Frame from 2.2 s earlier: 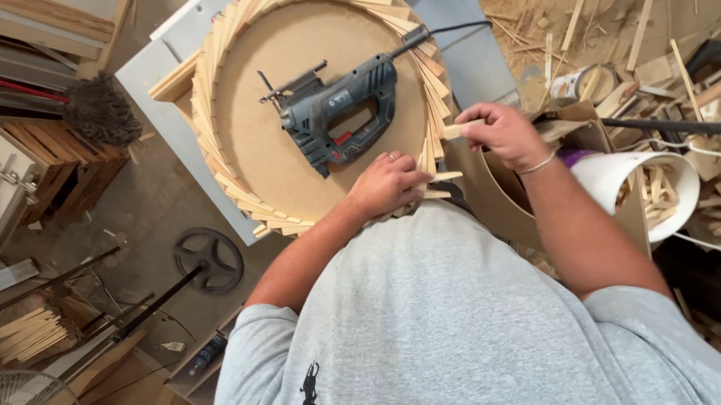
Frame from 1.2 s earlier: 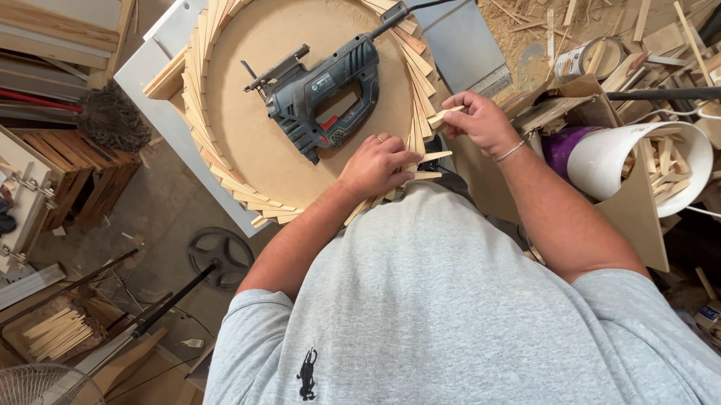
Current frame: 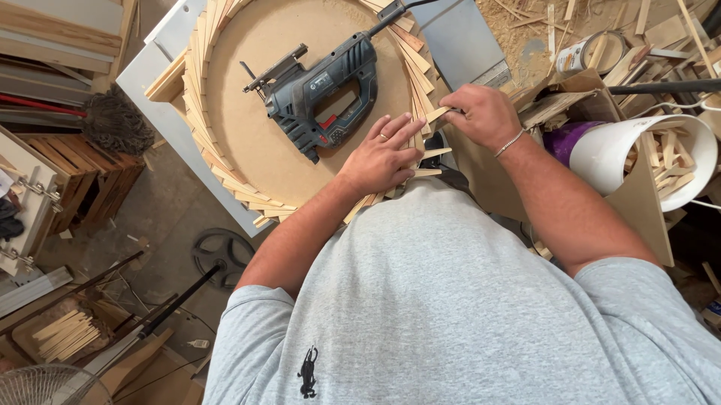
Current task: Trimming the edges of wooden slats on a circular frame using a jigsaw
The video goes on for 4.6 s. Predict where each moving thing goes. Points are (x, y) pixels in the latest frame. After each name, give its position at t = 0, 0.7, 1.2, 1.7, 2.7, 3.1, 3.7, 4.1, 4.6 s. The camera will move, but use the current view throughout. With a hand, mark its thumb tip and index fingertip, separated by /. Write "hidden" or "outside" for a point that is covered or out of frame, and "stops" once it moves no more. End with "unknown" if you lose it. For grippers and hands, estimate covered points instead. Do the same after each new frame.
right hand: (444, 115)/(442, 106) (443, 114)/(441, 95) (453, 120)/(445, 116) (444, 122)/(442, 124) (440, 133)/(443, 136) (439, 135)/(443, 138) (438, 136)/(442, 138) (437, 136)/(443, 137) (442, 128)/(443, 127)

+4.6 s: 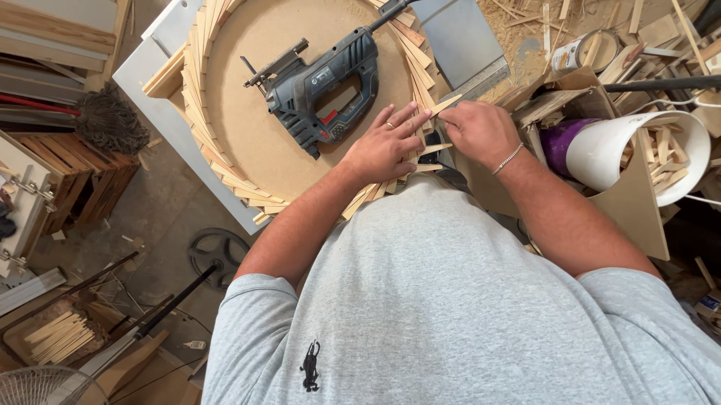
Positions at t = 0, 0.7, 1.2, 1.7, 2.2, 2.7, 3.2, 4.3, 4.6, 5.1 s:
small wooden wedge: (445, 105) (445, 105) (445, 105) (450, 105) (448, 109) (445, 134) (436, 144) (431, 160) (436, 161) outside
small wooden wedge: (436, 147) (436, 147) (436, 147) (436, 147) (436, 147) (436, 147) (437, 152) (430, 166) (433, 168) outside
small wooden wedge: (428, 168) (428, 168) (428, 168) (428, 168) (428, 168) (428, 168) (428, 168) (430, 173) (430, 176) outside
left hand: (412, 172)/(418, 151) (413, 172)/(418, 151) (412, 172)/(419, 151) (412, 173)/(418, 152) (413, 175)/(419, 153) (414, 176)/(420, 155) (415, 176)/(423, 155) (415, 175)/(423, 153) (416, 176)/(419, 155) (372, 187)/(364, 183)
right hand: (447, 125)/(449, 124) (449, 128)/(452, 130) (453, 127)/(455, 131) (442, 105)/(452, 87) (447, 108)/(447, 104) (455, 130)/(455, 123) (442, 143)/(442, 135) (432, 169)/(438, 159) (436, 172)/(444, 161) outside

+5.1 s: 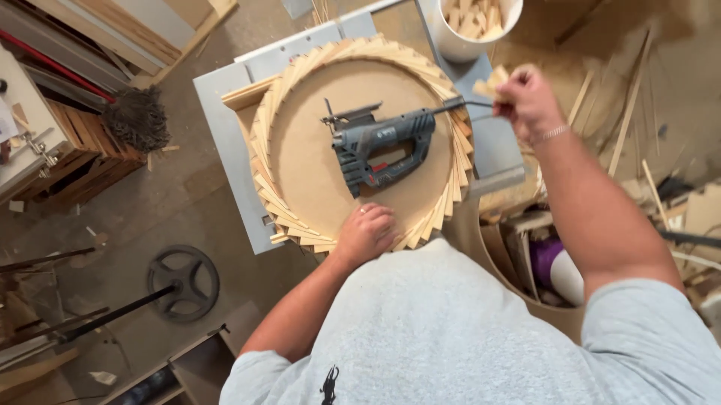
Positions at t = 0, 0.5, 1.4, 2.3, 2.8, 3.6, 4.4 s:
blue-grey jigsaw: (380, 144) (381, 144) (417, 151) (501, 285) (472, 271) (442, 267) (437, 264)
left hand: (398, 231)/(391, 226) (361, 239)/(357, 234) (372, 258)/(353, 246) (348, 273)/(338, 253) (421, 206)/(426, 181) (456, 166)/(465, 126) (433, 216)/(455, 164)
right hand: (497, 86)/(513, 82) (379, 155)/(385, 153) (404, 200)/(410, 180) (495, 311)/(503, 291) (469, 301)/(478, 284) (433, 300)/(439, 288) (426, 292)/(431, 283)

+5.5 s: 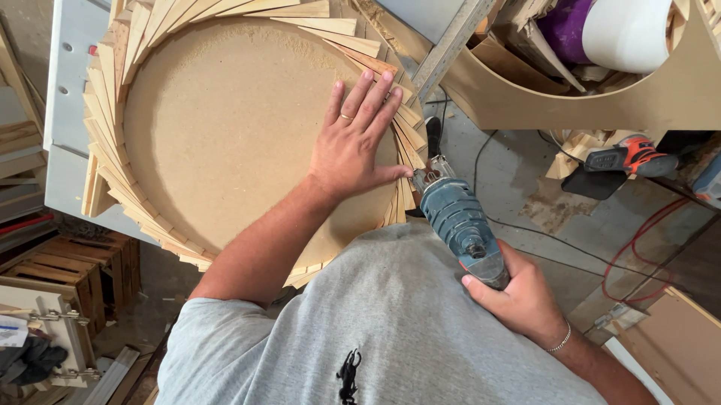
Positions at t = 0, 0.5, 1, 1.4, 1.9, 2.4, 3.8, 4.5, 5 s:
blue-grey jigsaw: (461, 225) (459, 221) (461, 223) (462, 222) (462, 221) (462, 218) (465, 215) (465, 210) (466, 209)
right hand: (468, 280)/(467, 260) (465, 276)/(466, 258) (470, 278)/(472, 259) (472, 278)/(471, 258) (472, 277)/(473, 259) (474, 275)/(474, 253) (477, 270)/(478, 250) (480, 266)/(482, 250) (481, 265)/(482, 248)

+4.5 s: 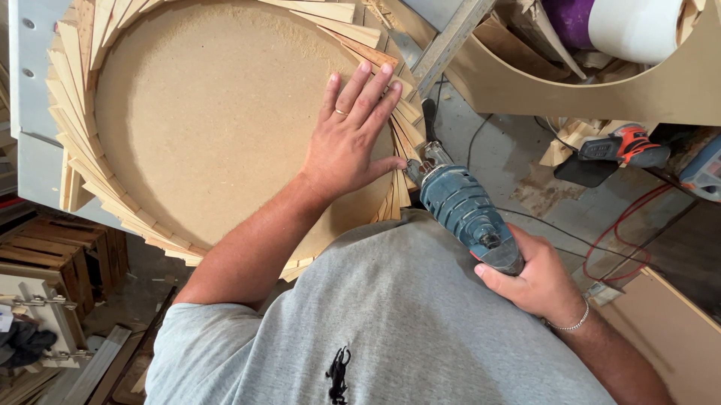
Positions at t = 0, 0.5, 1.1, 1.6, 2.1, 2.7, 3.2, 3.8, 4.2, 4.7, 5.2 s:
blue-grey jigsaw: (465, 210) (466, 209) (466, 208) (465, 208) (464, 206) (463, 205) (462, 205) (462, 205) (461, 206) (460, 206) (515, 218)
left hand: (409, 168)/(399, 86) (409, 167)/(399, 86) (404, 166)/(399, 86) (405, 165)/(399, 87) (405, 165)/(399, 86) (404, 164)/(400, 86) (403, 163)/(399, 86) (404, 164)/(398, 87) (399, 166)/(398, 87) (400, 168)/(398, 86) (415, 175)/(415, 147)
right hand: (478, 268)/(481, 251) (480, 267)/(481, 250) (478, 266)/(479, 246) (478, 266)/(480, 246) (478, 264)/(480, 244) (475, 264)/(481, 247) (474, 264)/(481, 249) (475, 265)/(479, 249) (475, 265)/(485, 254) (476, 264)/(477, 246) (516, 264)/(523, 259)

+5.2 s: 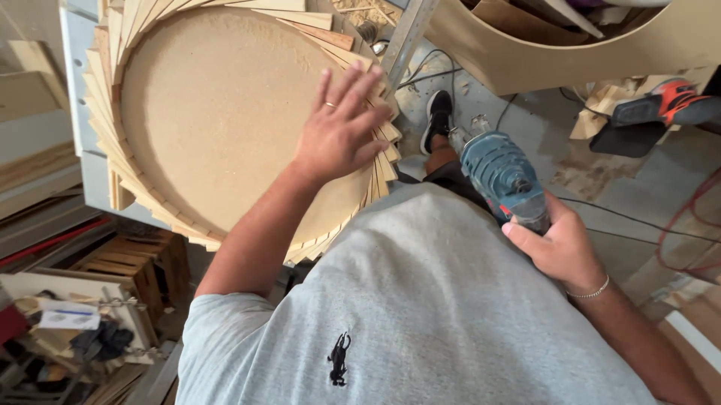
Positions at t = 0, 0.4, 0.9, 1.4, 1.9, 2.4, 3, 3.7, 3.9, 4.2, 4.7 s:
blue-grey jigsaw: (504, 178) (522, 180) (545, 184) (506, 172) (499, 170) (507, 143) (537, 128) (551, 128) (542, 126) (511, 148) (451, 171)
round wooden frame with slatted rim: (241, 124) (250, 124) (253, 126) (254, 136) (249, 134) (256, 151) (284, 161) (285, 160) (280, 158) (269, 154) (242, 135)
left hand: (393, 144)/(389, 117) (408, 145)/(395, 143) (424, 181)/(410, 135) (430, 180)/(412, 152) (402, 156)/(369, 127) (407, 125)/(374, 116) (420, 145)/(374, 122) (418, 145)/(381, 127) (416, 155)/(385, 141) (420, 169)/(387, 152) (406, 150)/(377, 65)
right hand: (509, 224)/(517, 219) (528, 225)/(528, 207) (553, 226)/(549, 199) (522, 219)/(520, 195) (503, 213)/(513, 191) (528, 189)/(520, 158) (568, 165)/(550, 136) (583, 168)/(556, 129) (560, 168)/(558, 136) (534, 196)/(534, 161) (466, 225)/(468, 193)

